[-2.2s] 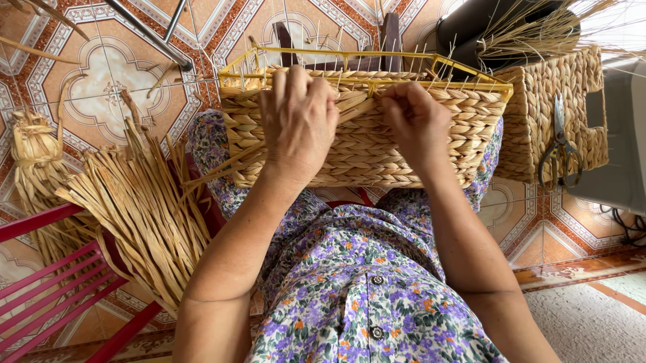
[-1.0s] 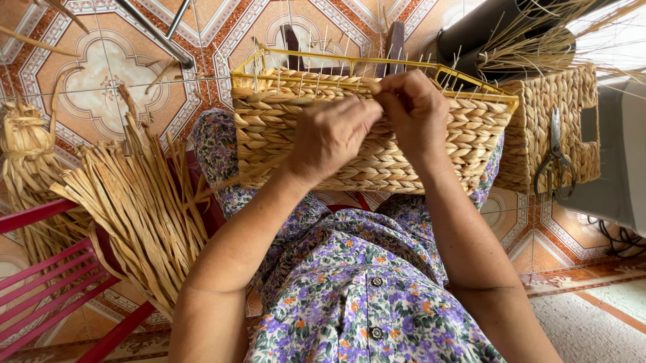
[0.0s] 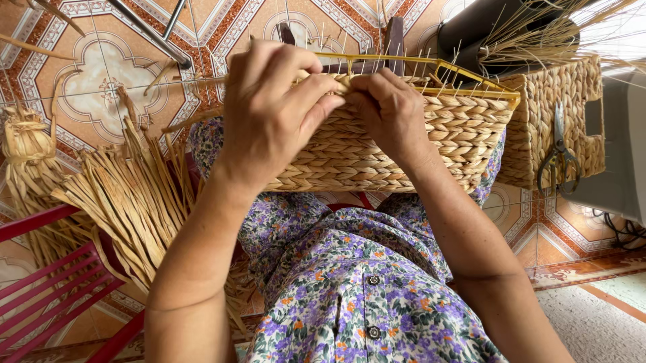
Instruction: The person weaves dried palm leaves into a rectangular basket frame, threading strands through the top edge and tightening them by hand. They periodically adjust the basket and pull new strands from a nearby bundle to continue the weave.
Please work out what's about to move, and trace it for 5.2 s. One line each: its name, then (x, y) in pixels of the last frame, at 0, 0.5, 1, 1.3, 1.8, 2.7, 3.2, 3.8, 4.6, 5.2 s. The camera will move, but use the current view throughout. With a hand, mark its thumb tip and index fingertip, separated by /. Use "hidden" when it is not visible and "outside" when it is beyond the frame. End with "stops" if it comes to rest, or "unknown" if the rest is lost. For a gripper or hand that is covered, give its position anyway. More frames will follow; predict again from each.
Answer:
woven basket with yellow wire frame: (369, 129) (374, 129) (375, 130) (376, 130) (376, 133) (375, 134) (375, 134) (378, 134) (376, 148) (379, 147)
thick dried leaf strand: (328, 81) (286, 104) (227, 127) (206, 140) (270, 46) (223, 127) (248, 59) (226, 124) (150, 139) (286, 38)
thin dried leaf strand: (197, 119) (210, 137) (221, 152) (210, 162) (195, 176) (327, 116) (181, 122) hidden hidden (186, 140)
left hand: (339, 98)/(324, 85) (363, 100)/(361, 97) (333, 123)/(329, 90) (315, 110)/(317, 104) (346, 85)/(342, 83) (314, 137)/(307, 108) (335, 108)/(307, 103) (298, 101)/(287, 94) (283, 111)/(281, 103) (300, 87)/(295, 86)
right hand: (348, 90)/(354, 84) (368, 83)/(371, 82) (356, 88)/(361, 83) (351, 100)/(351, 91) (356, 88)/(359, 81) (347, 85)/(346, 80) (337, 85)/(339, 80) (326, 96)/(323, 91) (308, 109)/(303, 89) (317, 102)/(319, 94)

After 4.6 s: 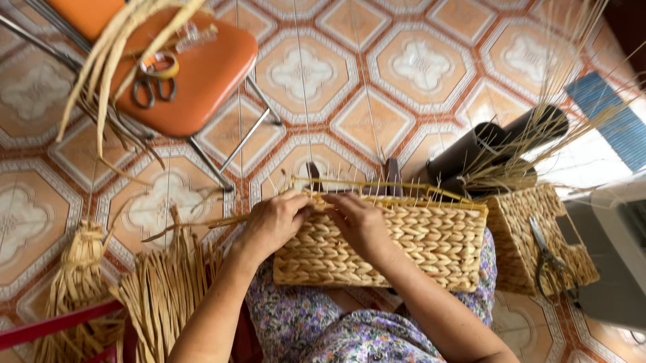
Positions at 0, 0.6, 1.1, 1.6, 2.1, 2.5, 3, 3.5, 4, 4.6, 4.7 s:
woven basket with yellow wire frame: (382, 242) (383, 241) (386, 236) (391, 233) (391, 232) (389, 234) (394, 236) (393, 233) (390, 237) (395, 233) (393, 233)
thick dried leaf strand: (207, 224) (316, 161) (341, 142) (296, 204) (260, 200) (281, 163) (239, 183) (230, 204) (279, 167) (251, 191) (242, 200)
thin dried leaf strand: hidden (229, 226) (265, 236) (302, 245) (271, 208) (246, 178) (238, 232) hidden hidden (309, 213) (304, 216)
left hand: (309, 209)/(307, 203) (322, 193)/(319, 192) (326, 198)/(325, 193) (293, 203)/(283, 202) (299, 211)/(305, 204) (312, 189)/(309, 183) (309, 207)/(305, 195) (303, 221)/(294, 201) (303, 200)/(283, 197) (293, 204)/(283, 189) (284, 202)/(278, 198)
right hand: (329, 209)/(327, 194) (335, 204)/(336, 198) (340, 196)/(341, 190) (333, 197)/(333, 194) (327, 204)/(327, 196) (325, 194)/(328, 190) (323, 198)/(321, 194) (324, 194)/(325, 188) (312, 195)/(312, 191) (311, 199)/(306, 194) (310, 200)/(308, 197)

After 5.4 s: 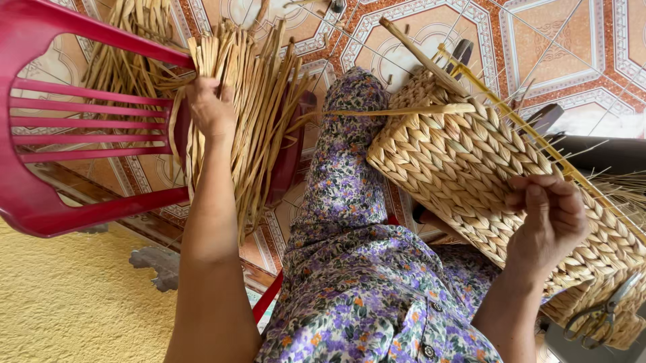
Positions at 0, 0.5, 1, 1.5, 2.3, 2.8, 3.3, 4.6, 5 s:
woven basket with yellow wire frame: (490, 176) (490, 176) (490, 176) (490, 176) (490, 176) (490, 176) (490, 176) (508, 182) (511, 180)
thick dried leaf strand: (422, 56) (422, 56) (422, 56) (422, 56) (422, 56) (422, 56) (422, 56) (434, 30) (457, 61)
long dried leaf strand: hidden hidden hidden hidden (233, 103) (268, 82) (241, 74) (362, 34) (326, 16)
left hand: (225, 84)/(215, 84) (215, 75)/(216, 69) (209, 77)/(215, 74) (246, 104)/(240, 100) (256, 84)/(254, 84) (267, 77)/(268, 69) (389, 19)/outside (438, 115)/(452, 90) (469, 51)/(451, 44)
right hand: (537, 182)/(535, 180) (525, 183)/(526, 178) (518, 179)/(517, 175) (516, 179)/(516, 175) (516, 179)/(515, 172) (513, 182)/(511, 176) (493, 109)/(499, 96) (492, 79)/(497, 78) (468, 79)/(469, 74)

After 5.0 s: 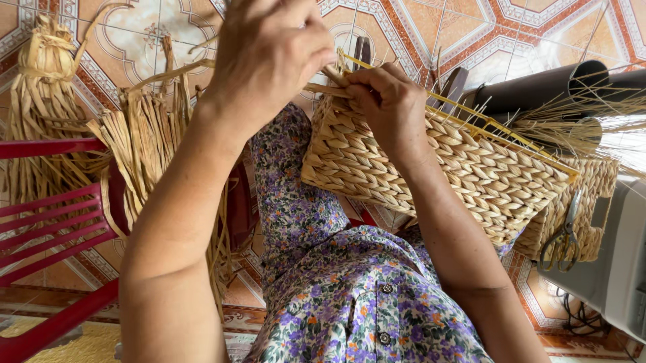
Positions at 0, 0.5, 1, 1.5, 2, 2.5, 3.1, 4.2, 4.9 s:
thick dried leaf strand: (333, 74) (327, 32) (364, 45) (359, 54) (476, 53) (439, 61) hidden (288, 60) hidden
long dried leaf strand: (192, 68) (210, 113) (312, 108) (313, 109) (313, 113) (311, 110) (310, 108) (321, 95) (306, 77)
left hand: (337, 65)/(319, 62) (330, 95)/(326, 89) (340, 75)/(349, 76) (332, 73)/(336, 77) (326, 69)/(331, 70) (313, 62)/(316, 64) (293, 46)/(296, 59) (303, 100)/(281, 88) (326, 69)/(318, 67)
right hand: (354, 83)/(354, 78) (360, 83)/(362, 75) (361, 106)/(357, 79) (417, 108)/(407, 100) (475, 146)/(469, 142) (470, 145)/(460, 141) (471, 146)/(460, 143) (339, 69)/(334, 39) (338, 72)/(345, 56)

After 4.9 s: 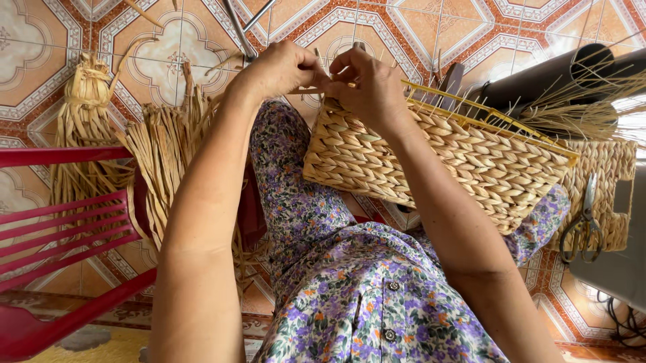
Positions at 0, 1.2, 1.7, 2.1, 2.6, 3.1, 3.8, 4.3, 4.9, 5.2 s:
woven basket with yellow wire frame: (436, 153) (445, 179) (460, 187) (460, 184) (465, 192) (455, 184) (472, 192) stops
long dried leaf strand: (305, 91) (450, 230) (488, 221) (473, 188) (472, 197) (416, 194) (426, 195) (511, 138) (428, 175) (437, 157)
left hand: (322, 81)/(315, 81) (358, 194)/(350, 154) (491, 252)/(492, 219) (563, 335)/(570, 306) (557, 242)/(593, 231) (546, 297)/(563, 288) (502, 238)/(561, 234) (588, 187)/(579, 210) (500, 219)/(500, 205) (496, 230)/(502, 200)
right hand: (330, 82)/(335, 67) (541, 222)/(550, 208) (535, 232)/(561, 218) (558, 224)/(572, 225) (560, 230)/(569, 226) (550, 215)/(561, 214) (587, 235)/(595, 230) (541, 215)/(554, 218) (547, 224)/(552, 221) (557, 211)/(567, 214)

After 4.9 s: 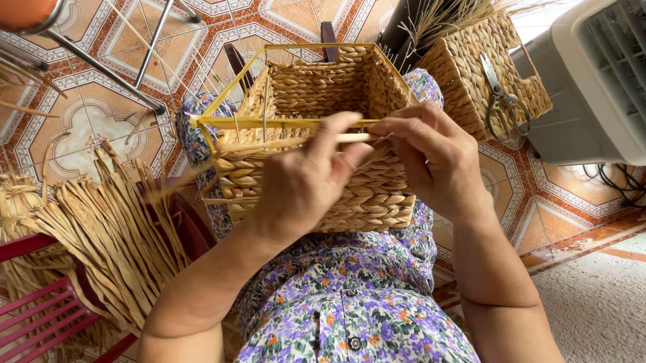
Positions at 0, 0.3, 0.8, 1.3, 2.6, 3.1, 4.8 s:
woven basket with yellow wire frame: (315, 141) (313, 139) (311, 145) (319, 142) (322, 138) (319, 138) (313, 159)
long dried leaf strand: (293, 142) (288, 125) (340, 135) (281, 69) (337, 199) (347, 203) (330, 191)
left hand: (354, 149)/(349, 137) (338, 158)/(323, 131) (341, 153)/(326, 138) (370, 174)/(359, 169) (378, 154)/(371, 135) (372, 151)/(368, 128) outside
right hand: (393, 133)/(389, 128) (393, 119)/(398, 117) (367, 135)/(369, 123) (381, 142)/(382, 131) (378, 106)/(360, 107) (366, 106)/(355, 105) (415, 71)/(395, 75)

